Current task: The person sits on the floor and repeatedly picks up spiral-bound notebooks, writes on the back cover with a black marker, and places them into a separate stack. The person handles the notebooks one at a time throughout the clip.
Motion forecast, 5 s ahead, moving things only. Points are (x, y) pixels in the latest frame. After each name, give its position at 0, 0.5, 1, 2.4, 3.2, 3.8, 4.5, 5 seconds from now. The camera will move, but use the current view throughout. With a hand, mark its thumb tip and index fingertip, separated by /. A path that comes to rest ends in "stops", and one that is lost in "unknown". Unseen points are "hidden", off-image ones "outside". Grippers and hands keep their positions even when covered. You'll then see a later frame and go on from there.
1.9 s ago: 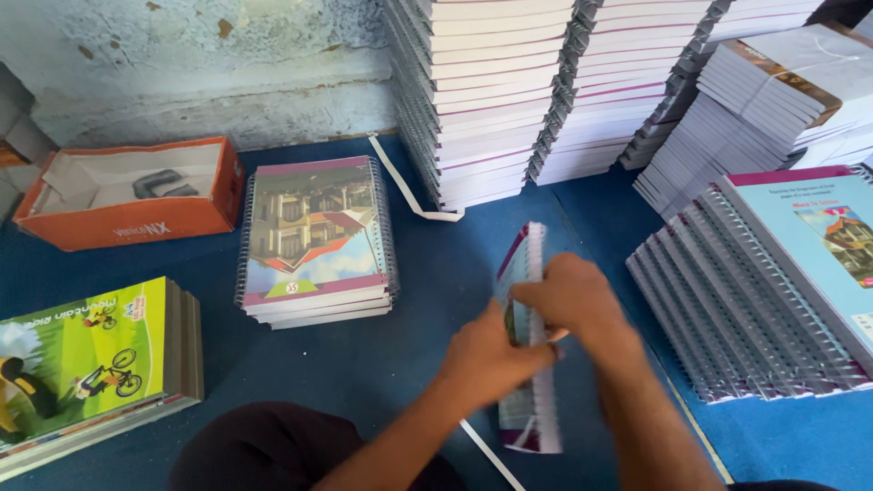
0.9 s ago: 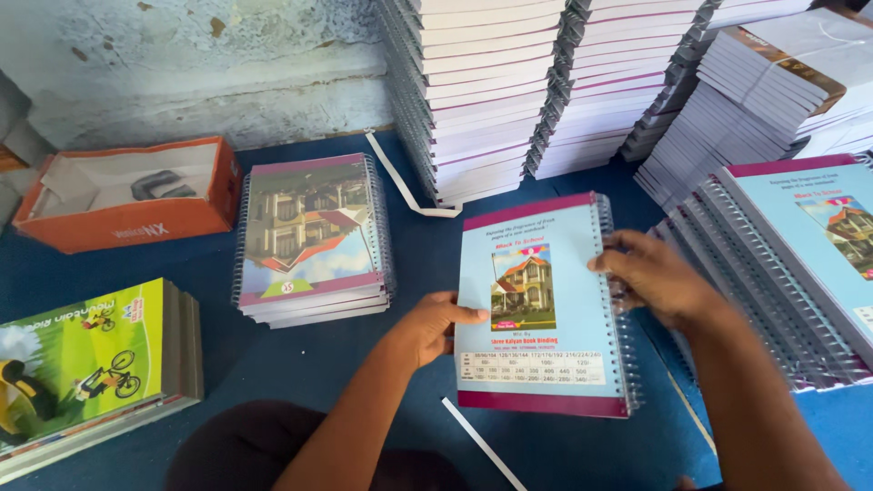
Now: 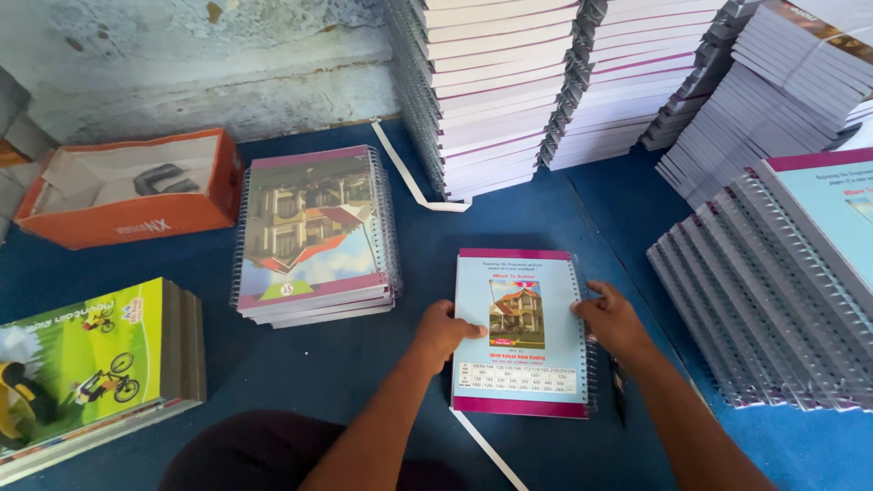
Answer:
black marker: (618, 391) (618, 391) (617, 377) (612, 373) (585, 390) (584, 392) (622, 356) (620, 361)
left hand: (484, 330)/(472, 316) (483, 339)/(468, 329) (483, 339)/(459, 329) stops
right hand: (572, 307)/(591, 285) (609, 335)/(632, 325) (609, 380)/(630, 393) (579, 363)/(575, 358) (553, 380)/(554, 384) (554, 381)/(554, 384) (595, 338)/(609, 368) (605, 354)/(624, 371)

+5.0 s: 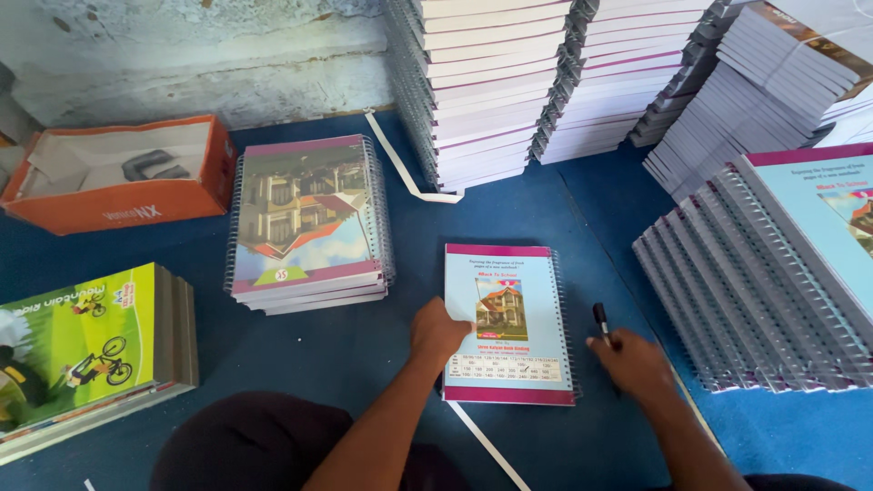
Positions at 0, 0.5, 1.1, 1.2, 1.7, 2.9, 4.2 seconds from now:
light blue spiral notebook with house picture: (505, 322) (505, 322) (506, 323) (505, 324) (504, 322) (514, 286) (542, 301)
left hand: (472, 325)/(450, 315) (472, 326)/(450, 316) (473, 326)/(450, 315) (472, 326)/(450, 316) (475, 320)/(471, 312) (491, 294)/(511, 240) (487, 231)/(473, 176)
right hand: (590, 341)/(608, 357) (583, 342)/(611, 344) (565, 340)/(583, 334) (565, 340)/(583, 333) (558, 341)/(578, 333) (602, 309)/(634, 264) (566, 297)/(563, 276)

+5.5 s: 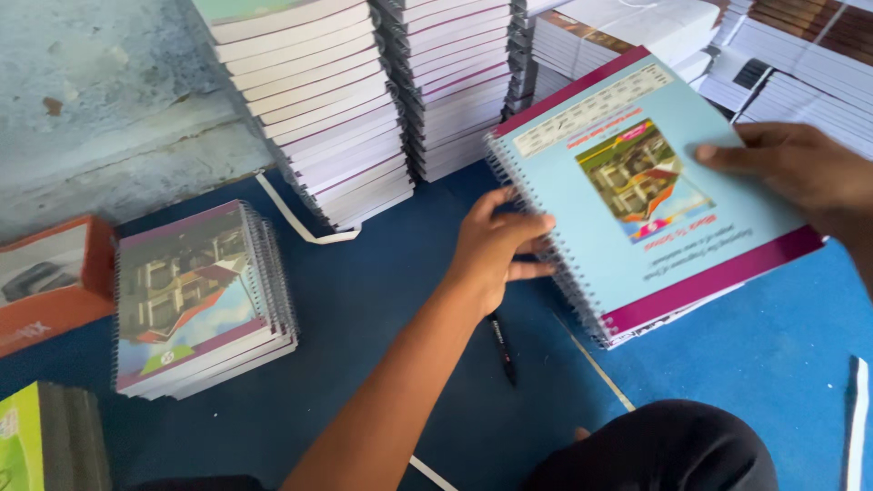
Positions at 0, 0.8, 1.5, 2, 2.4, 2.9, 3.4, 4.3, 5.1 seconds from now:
light blue spiral notebook with house picture: (652, 194) (708, 191) (696, 204) (691, 204) (685, 205) (502, 165) stops
left hand: (550, 222)/(521, 192) (630, 204)/(591, 195) (620, 214)/(586, 204) (616, 210)/(579, 202) (615, 210)/(575, 203) (545, 232)/(527, 223) (404, 290)/(396, 279) (370, 326)/(365, 325) (330, 300)/(324, 300)
right hand: (693, 160)/(702, 161) (746, 155)/(755, 163) (718, 179)/(748, 167) (715, 180)/(748, 165) (721, 198)/(736, 174) (708, 159)/(746, 136) (519, 217)/(524, 195) (432, 342)/(432, 326) (426, 352)/(427, 336)

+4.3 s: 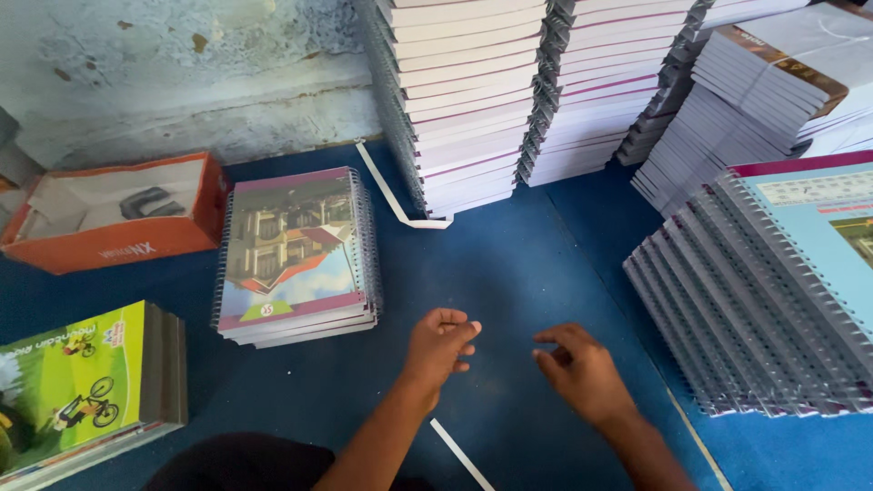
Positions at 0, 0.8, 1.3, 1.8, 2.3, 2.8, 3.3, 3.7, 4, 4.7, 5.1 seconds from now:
light blue spiral notebook with house picture: (292, 247) (292, 247) (292, 247) (292, 247) (292, 247) (283, 240) (299, 253) (321, 247) (320, 243) (383, 266) (464, 300)
left hand: (477, 325)/(468, 322) (445, 290)/(435, 288) (338, 289)/(323, 272) (325, 263)/(312, 245) (310, 249)/(294, 236) (314, 253)/(296, 236) (350, 336)/(332, 275) (340, 287)/(330, 267) (344, 252)/(328, 248) (379, 269)/(366, 237) (402, 274)/(358, 223)
right hand: (539, 357)/(539, 339) (527, 364)/(528, 347) (524, 369)/(525, 349) (463, 343)/(470, 328) (364, 267)/(366, 278) (344, 267)/(351, 279) (363, 267)/(366, 280) (384, 234)/(390, 250) (409, 234)/(414, 226) (454, 275)/(455, 253) (492, 303)/(508, 284)

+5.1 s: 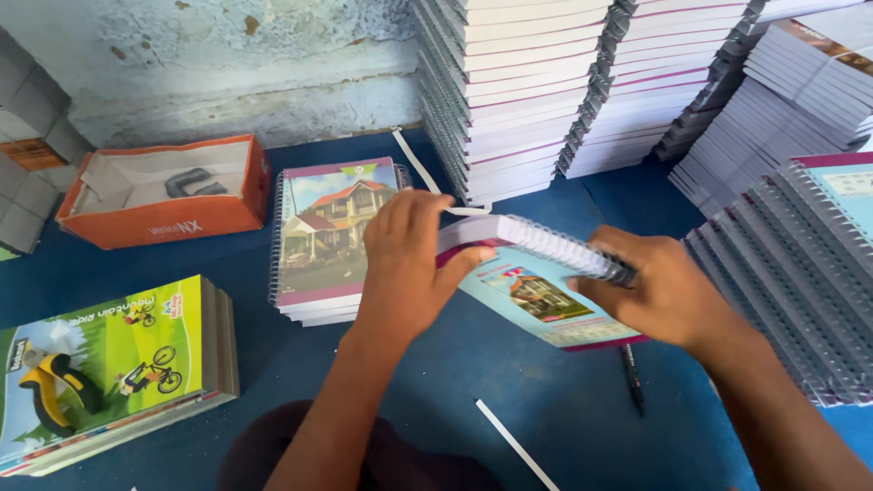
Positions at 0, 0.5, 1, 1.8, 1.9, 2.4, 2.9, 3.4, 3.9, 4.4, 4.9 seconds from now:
light blue spiral notebook with house picture: (543, 284) (596, 262) (573, 303) (541, 323) stops
black marker: (632, 375) (632, 375) (632, 375) (632, 375) (632, 375) (632, 375) (631, 369) (678, 347) (624, 368) (610, 375) (606, 374)
left hand: (488, 255)/(446, 203) (505, 275)/(517, 275) (516, 340)/(509, 316) (498, 343)/(490, 328) (496, 342)/(490, 328) (496, 343)/(484, 336) (500, 360)/(484, 334) stops
right hand: (571, 287)/(586, 270) (668, 269)/(666, 238) (619, 290)/(620, 278) (583, 305)/(609, 287) (584, 310)/(612, 287) (621, 325)/(637, 329) (624, 374)/(642, 386) (668, 342)/(663, 349) (612, 358)/(592, 348) (572, 373)/(572, 369) (568, 373)/(570, 369)

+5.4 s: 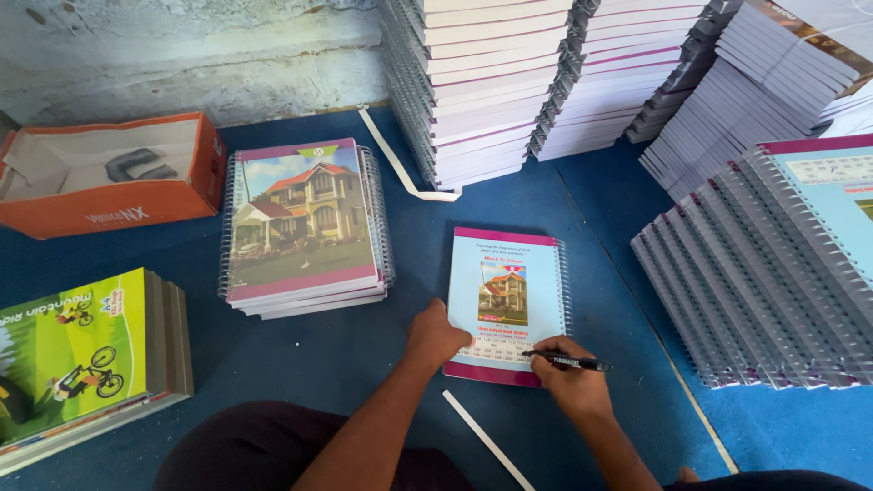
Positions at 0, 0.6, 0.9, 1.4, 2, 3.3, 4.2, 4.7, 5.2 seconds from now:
light blue spiral notebook with house picture: (506, 306) (508, 306) (509, 307) (508, 307) (507, 307) (540, 283) (833, 195) outside outside
black marker: (565, 360) (605, 326) (613, 328) (591, 328) (592, 346) hidden (709, 386) stops
left hand: (471, 341)/(447, 316) (469, 341)/(447, 317) (471, 342)/(449, 318) (471, 336)/(457, 323) (471, 330)/(464, 316) (507, 315)/(495, 284) (817, 257)/(752, 217) outside outside
right hand: (533, 358)/(536, 352) (576, 328)/(575, 348) (593, 334)/(617, 360) (583, 342)/(609, 367) (581, 341)/(605, 355) (596, 302)/(599, 292) outside outside outside

